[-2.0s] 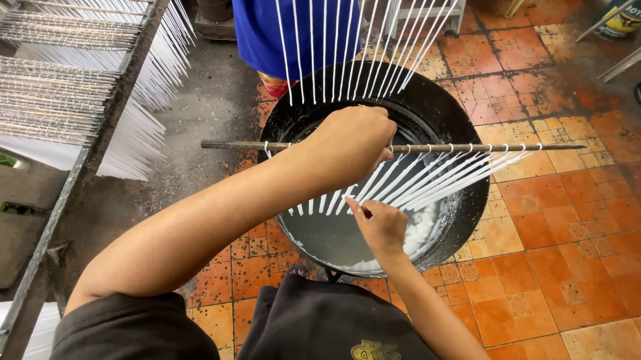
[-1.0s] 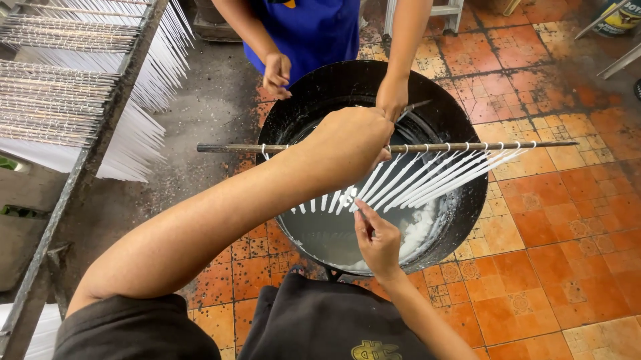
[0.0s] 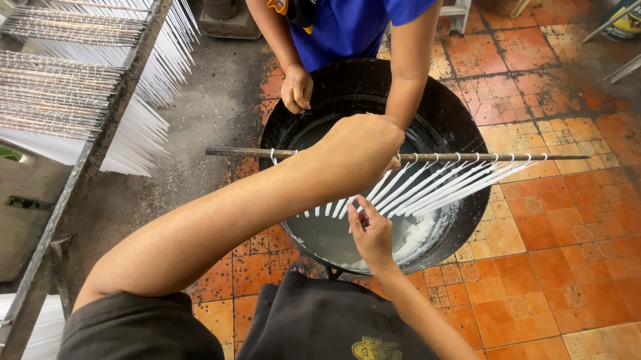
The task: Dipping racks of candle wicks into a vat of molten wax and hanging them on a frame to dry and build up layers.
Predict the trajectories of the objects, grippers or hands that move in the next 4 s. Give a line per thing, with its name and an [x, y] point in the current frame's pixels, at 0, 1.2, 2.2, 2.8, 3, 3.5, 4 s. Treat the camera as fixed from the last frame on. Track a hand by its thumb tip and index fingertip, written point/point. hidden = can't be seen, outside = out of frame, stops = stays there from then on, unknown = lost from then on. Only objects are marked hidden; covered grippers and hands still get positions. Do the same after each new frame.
wooden rod with hanging white candles: [401, 176] [403, 177] [402, 174] [383, 135] [386, 138] [364, 191] [366, 186]
left hand: [402, 153]/[385, 151] [400, 158]/[390, 153] [399, 155]/[387, 151] [384, 118]/[373, 117] [379, 139]/[372, 136] [354, 202]/[355, 202] [355, 191]/[355, 192]
right hand: [349, 207]/[353, 199] [355, 207]/[357, 200] [364, 219]/[360, 199] [383, 244]/[381, 249] [380, 244]/[386, 251] [386, 235]/[385, 237] [384, 239]/[382, 242]

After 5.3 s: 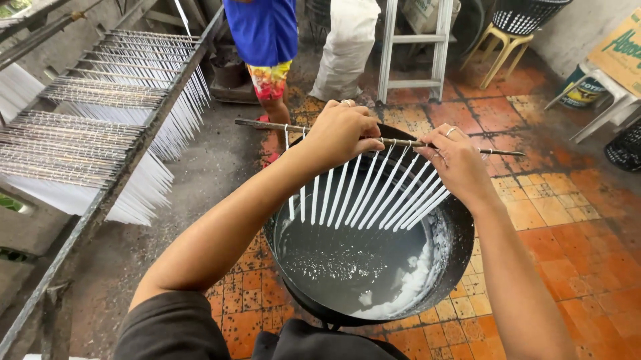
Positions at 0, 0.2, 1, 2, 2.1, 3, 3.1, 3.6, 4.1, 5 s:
wooden rod with hanging white candles: [376, 172] [375, 164] [376, 164] [371, 169] [370, 175] [359, 224] [357, 231] [355, 235] [363, 227] [391, 184]
left hand: [381, 146]/[375, 137] [376, 134]/[373, 127] [365, 134]/[365, 122] [376, 149]/[369, 145] [374, 154]/[367, 150] [354, 236]/[352, 232] [352, 242]/[350, 239] [351, 243]/[348, 240] [360, 227]/[354, 224] [392, 158]/[382, 154]
right hand: [417, 149]/[422, 147] [420, 139]/[426, 135] [423, 136]/[430, 130] [409, 166]/[424, 129] [418, 179]/[421, 169] [402, 274]/[405, 273] [402, 273]/[405, 273] [403, 274]/[404, 275] [398, 276]/[403, 276] [398, 288]/[403, 289]

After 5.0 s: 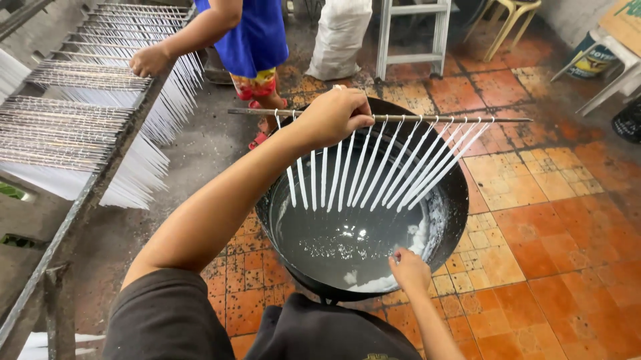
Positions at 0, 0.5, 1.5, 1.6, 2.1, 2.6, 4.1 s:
wooden rod with hanging white candles: [373, 150] [369, 118] [362, 137] [364, 138] [364, 140] [359, 152] [346, 228]
left hand: [373, 123]/[363, 119] [374, 81]/[364, 86] [353, 101]/[353, 94] [357, 101]/[353, 97] [372, 103]/[368, 100] [366, 128]/[356, 124] [333, 238]/[338, 236]
right hand: [388, 259]/[394, 260] [403, 224]/[401, 221] [419, 101]/[421, 96] [420, 103]/[422, 96] [422, 106]/[424, 96] [408, 127]/[419, 88] [395, 245]/[393, 244]

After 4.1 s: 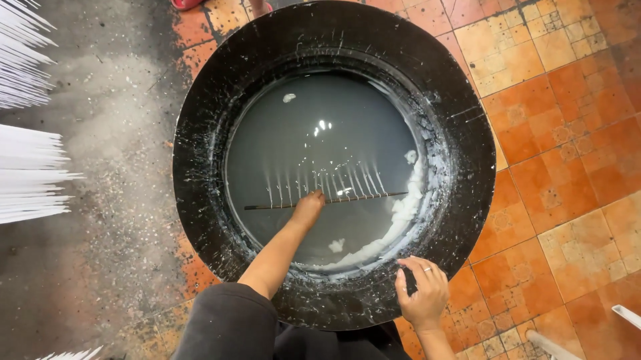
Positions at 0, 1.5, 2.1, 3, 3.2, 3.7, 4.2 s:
wooden rod with hanging white candles: [327, 191] [345, 289] [362, 358] [359, 351] [360, 345] [345, 226] [331, 185]
left hand: [313, 206]/[319, 204] [335, 266]/[327, 256] [365, 350]/[349, 337] [408, 334]/[378, 305] [395, 302]/[371, 282] [346, 207]/[334, 199] [329, 189]/[322, 184]
right hand: [402, 271]/[398, 263] [471, 291]/[479, 266] [500, 328]/[507, 308] [512, 357]/[511, 288] outside/[505, 302] [406, 286]/[406, 272] [403, 277]/[399, 263]

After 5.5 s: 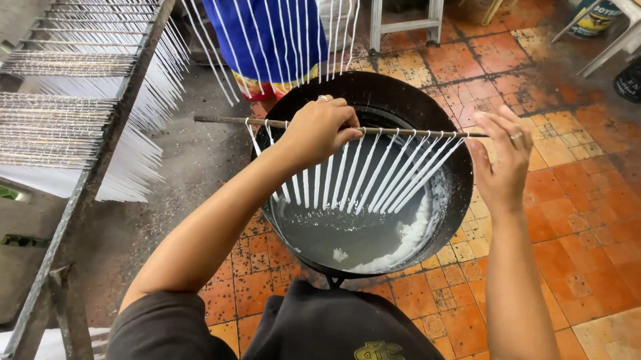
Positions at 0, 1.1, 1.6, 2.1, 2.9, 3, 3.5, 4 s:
wooden rod with hanging white candles: [359, 162] [356, 177] [354, 174] [361, 177] [362, 185] [362, 183] [362, 178] [377, 113]
left hand: [361, 134]/[353, 133] [353, 155]/[346, 151] [355, 152]/[349, 149] [364, 160]/[357, 153] [334, 240]/[330, 242] stops
right hand: [470, 138]/[476, 118] [432, 162]/[435, 152] [419, 159]/[422, 149] [404, 161]/[410, 157] [413, 179]/[418, 173] [416, 176]/[421, 172] [426, 168]/[431, 159] [477, 66]/[490, 61]

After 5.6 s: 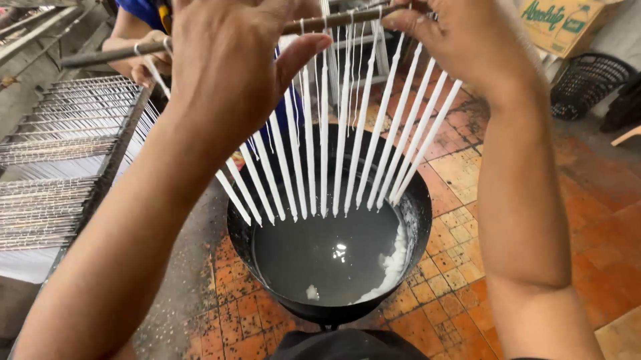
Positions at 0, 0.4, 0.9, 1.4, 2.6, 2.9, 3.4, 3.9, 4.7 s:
wooden rod with hanging white candles: [335, 105] [323, 170] [329, 202] [330, 223] [317, 135] [318, 108] [318, 105] [331, 150] [328, 181]
left hand: [326, 33]/[310, 13] [313, 142]/[306, 141] [326, 203]/[323, 203] [328, 224]/[326, 225] [313, 85]/[299, 95] [315, 36]/[295, 49] [329, 35]/[306, 54] [338, 102]/[325, 108] [325, 170]/[318, 171]
right hand: [383, 24]/outside [357, 137]/[357, 117] [374, 267]/[373, 269] [373, 266]/[374, 270] [377, 274]/[378, 281] [377, 274]/[379, 280] [376, 276]/[378, 281] [375, 272]/[376, 280] [374, 270]/[370, 266]

